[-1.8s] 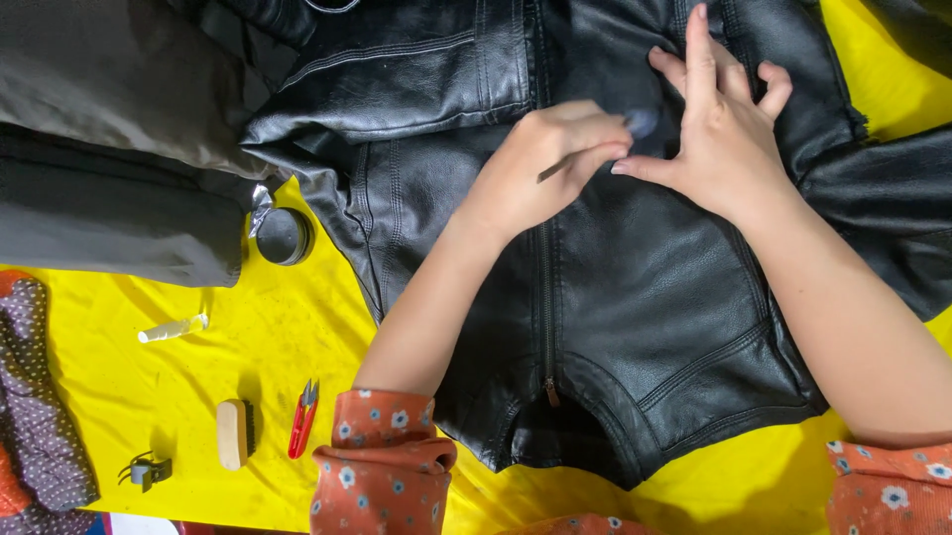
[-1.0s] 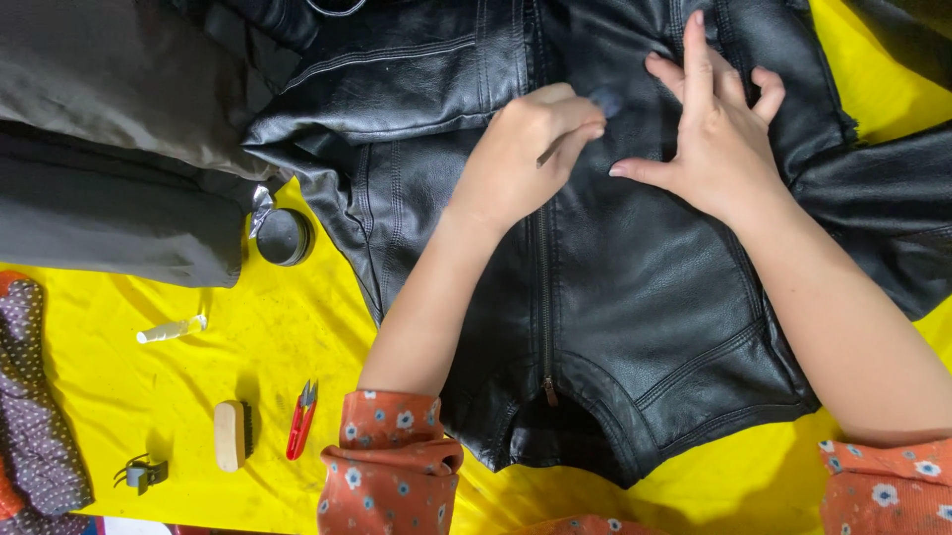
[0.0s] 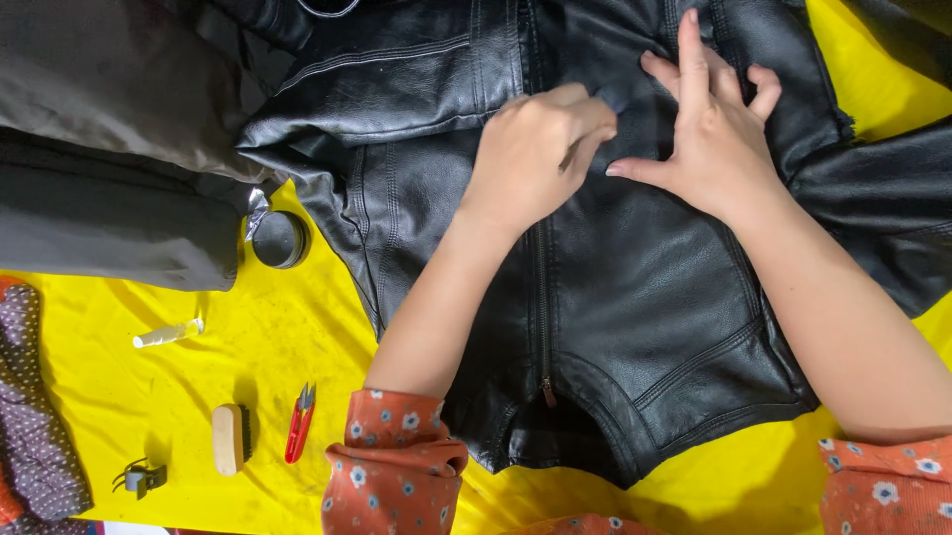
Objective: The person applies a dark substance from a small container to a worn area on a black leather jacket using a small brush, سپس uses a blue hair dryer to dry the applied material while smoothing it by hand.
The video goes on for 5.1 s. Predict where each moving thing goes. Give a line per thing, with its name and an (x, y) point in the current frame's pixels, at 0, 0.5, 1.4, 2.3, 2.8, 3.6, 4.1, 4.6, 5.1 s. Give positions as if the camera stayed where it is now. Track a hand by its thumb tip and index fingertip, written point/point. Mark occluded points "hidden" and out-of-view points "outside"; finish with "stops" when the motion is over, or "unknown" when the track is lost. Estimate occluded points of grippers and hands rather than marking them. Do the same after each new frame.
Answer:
small swab-tipped applicator brush: (589, 132) (586, 135) (604, 145) (599, 122) (566, 156) (594, 152) (586, 159) (560, 174) (604, 172)
left hand: (600, 128)/(599, 139) (595, 137)/(603, 143) (628, 138)/(626, 145) (618, 123)/(620, 130) (581, 156)/(588, 162) (615, 156)/(622, 150) (604, 156)/(597, 163) (578, 172)/(586, 178) (625, 168)/(633, 169)

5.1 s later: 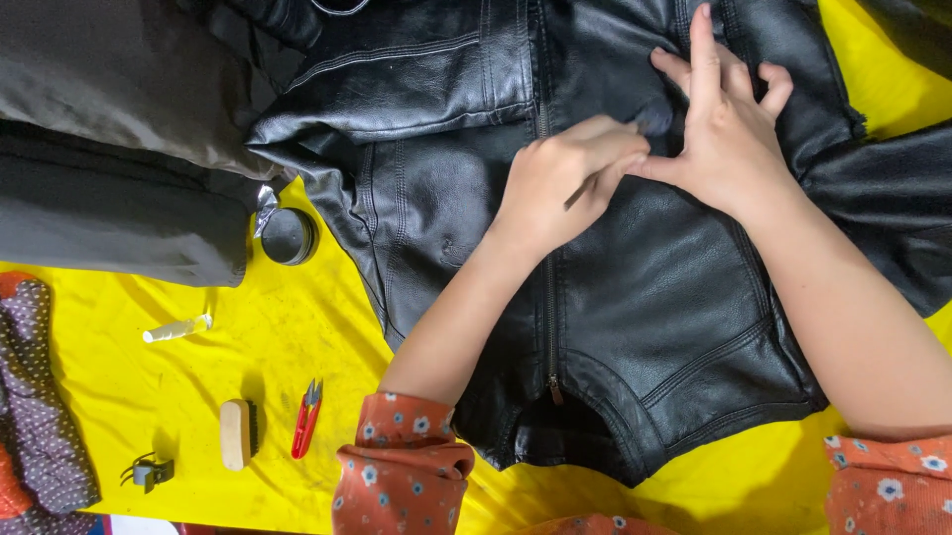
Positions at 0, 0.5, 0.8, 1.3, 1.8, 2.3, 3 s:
small swab-tipped applicator brush: (613, 159) (602, 134) (469, 167) (549, 156) (578, 153) (645, 183) (575, 204)
left hand: (634, 155)/(643, 156) (625, 133)/(632, 126) (484, 160)/(502, 152) (563, 158)/(576, 135) (583, 155)/(600, 147) (651, 199)/(670, 190) (579, 211)/(595, 205)
right hand: (618, 170)/(704, 16) (618, 176)/(706, 18) (625, 178)/(708, 15) (771, 80)/(794, 12) (734, 95)/(753, 12) (727, 97)/(764, 10) (730, 98)/(767, 17)

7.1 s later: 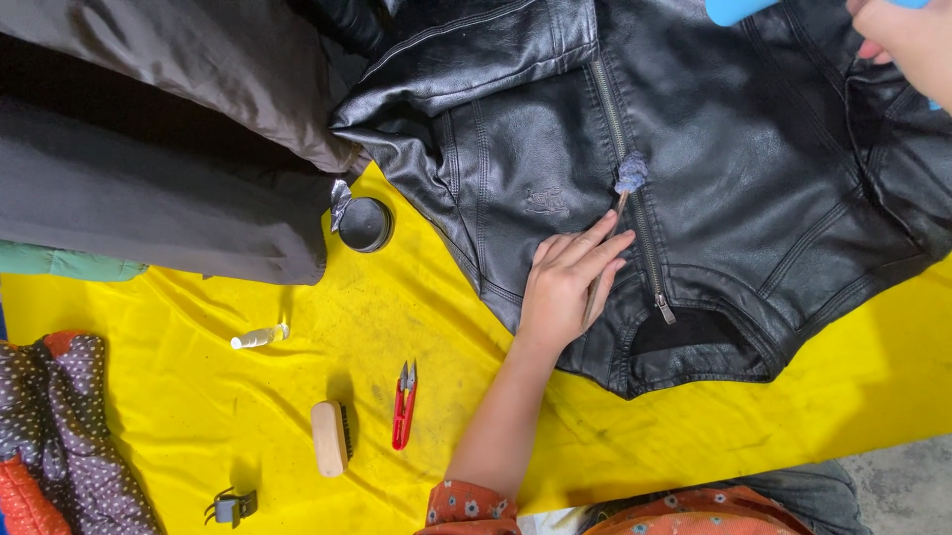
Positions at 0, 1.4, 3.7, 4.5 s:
blue hair dryer: (751, 7) (734, 0) (695, 7) (710, 8)
right hand: (856, 7)/(866, 51) (791, 7)/outside (742, 28)/outside (768, 34)/outside

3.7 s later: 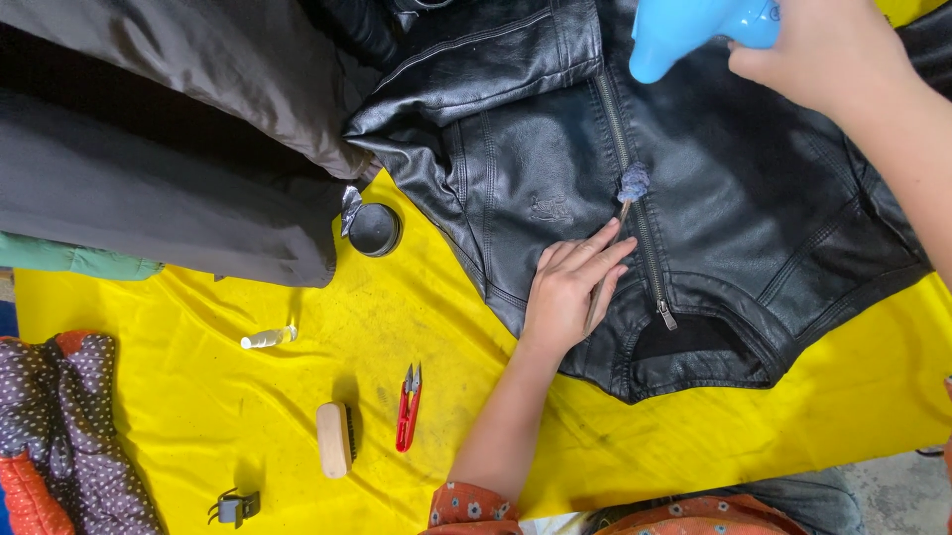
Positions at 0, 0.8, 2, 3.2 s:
blue hair dryer: (696, 25) (710, 27) (742, 25) (698, 21)
right hand: (742, 46)/(767, 14) (767, 52)/(786, 13) (794, 49)/(830, 8) (748, 38)/(776, 4)

